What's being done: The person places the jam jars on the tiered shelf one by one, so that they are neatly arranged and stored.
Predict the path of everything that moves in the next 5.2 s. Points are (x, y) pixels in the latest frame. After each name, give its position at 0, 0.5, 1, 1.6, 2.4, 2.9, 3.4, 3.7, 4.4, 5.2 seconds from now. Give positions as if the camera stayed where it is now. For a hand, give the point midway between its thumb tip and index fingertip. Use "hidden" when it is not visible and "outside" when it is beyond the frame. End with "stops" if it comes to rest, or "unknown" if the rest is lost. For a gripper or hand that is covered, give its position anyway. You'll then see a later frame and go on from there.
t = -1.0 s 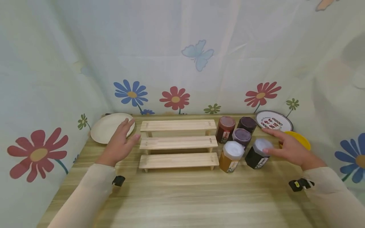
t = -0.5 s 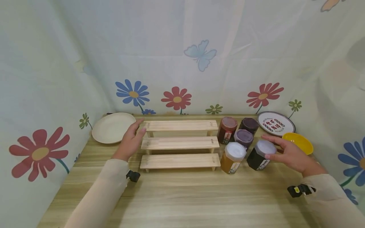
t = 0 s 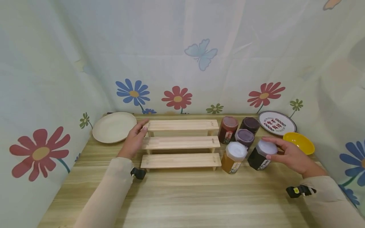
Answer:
dark jam jar with white lid: (262, 155) (262, 155) (262, 156) (263, 156) (262, 132) (236, 125) (222, 122) (218, 120) (216, 119) (213, 117)
right hand: (258, 145) (258, 146) (258, 146) (259, 145) (258, 122) (233, 113) (217, 110) (215, 109) (213, 107) (210, 106)

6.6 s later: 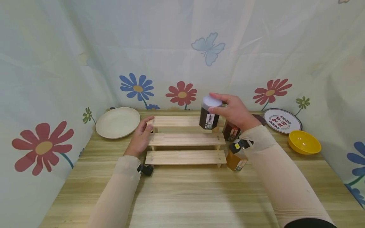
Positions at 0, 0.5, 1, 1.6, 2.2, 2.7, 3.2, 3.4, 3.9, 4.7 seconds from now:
dark jam jar with white lid: (210, 113) (206, 112) (202, 112) (198, 111) (195, 111) (194, 110) (191, 110) (191, 110) (189, 110) (186, 109)
right hand: (206, 102) (202, 101) (197, 101) (194, 101) (190, 100) (189, 100) (186, 101) (186, 101) (183, 100) (180, 100)

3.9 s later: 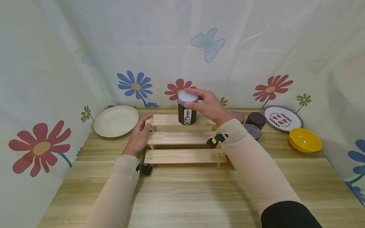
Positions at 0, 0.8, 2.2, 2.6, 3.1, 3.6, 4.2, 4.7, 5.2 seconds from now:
dark jam jar with white lid: (188, 108) (184, 107) (178, 107) (176, 108) (174, 108) (170, 108) (164, 108) (162, 107) (161, 108)
right hand: (182, 98) (178, 98) (171, 98) (169, 98) (167, 98) (164, 98) (157, 97) (155, 97) (154, 97)

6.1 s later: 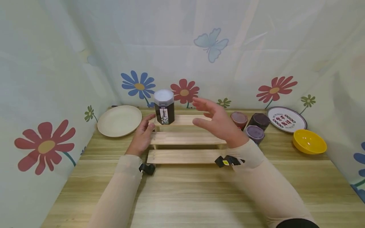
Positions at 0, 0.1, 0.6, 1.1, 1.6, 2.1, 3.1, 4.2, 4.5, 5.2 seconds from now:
orange jam jar with white lid: (245, 151) (245, 151) (245, 151) (245, 151) (245, 151) (241, 152) (244, 154) (233, 125) (227, 121) (224, 117)
right hand: (189, 109) (196, 113) (222, 130) (233, 140) (238, 143) (237, 146) (238, 147) (233, 121) (227, 121) (223, 121)

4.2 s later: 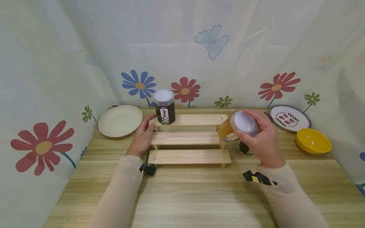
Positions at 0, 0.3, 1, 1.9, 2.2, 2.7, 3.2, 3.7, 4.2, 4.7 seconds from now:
orange jam jar with white lid: (236, 127) (231, 126) (229, 125) (227, 121) (226, 120) (225, 116) (224, 112) (222, 110) (220, 106) (220, 107)
right hand: (235, 120) (229, 121) (224, 121) (224, 117) (222, 114) (223, 107) (221, 103) (219, 99) (217, 96) (217, 97)

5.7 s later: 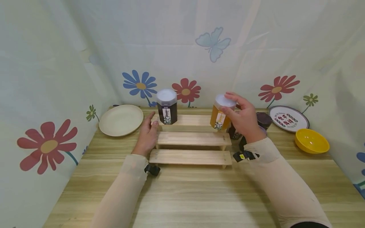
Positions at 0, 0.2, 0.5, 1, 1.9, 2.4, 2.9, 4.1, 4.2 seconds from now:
right hand: (219, 101) (219, 102) (218, 100) (218, 99) (216, 98) (214, 98) (215, 97) (245, 121) (246, 122)

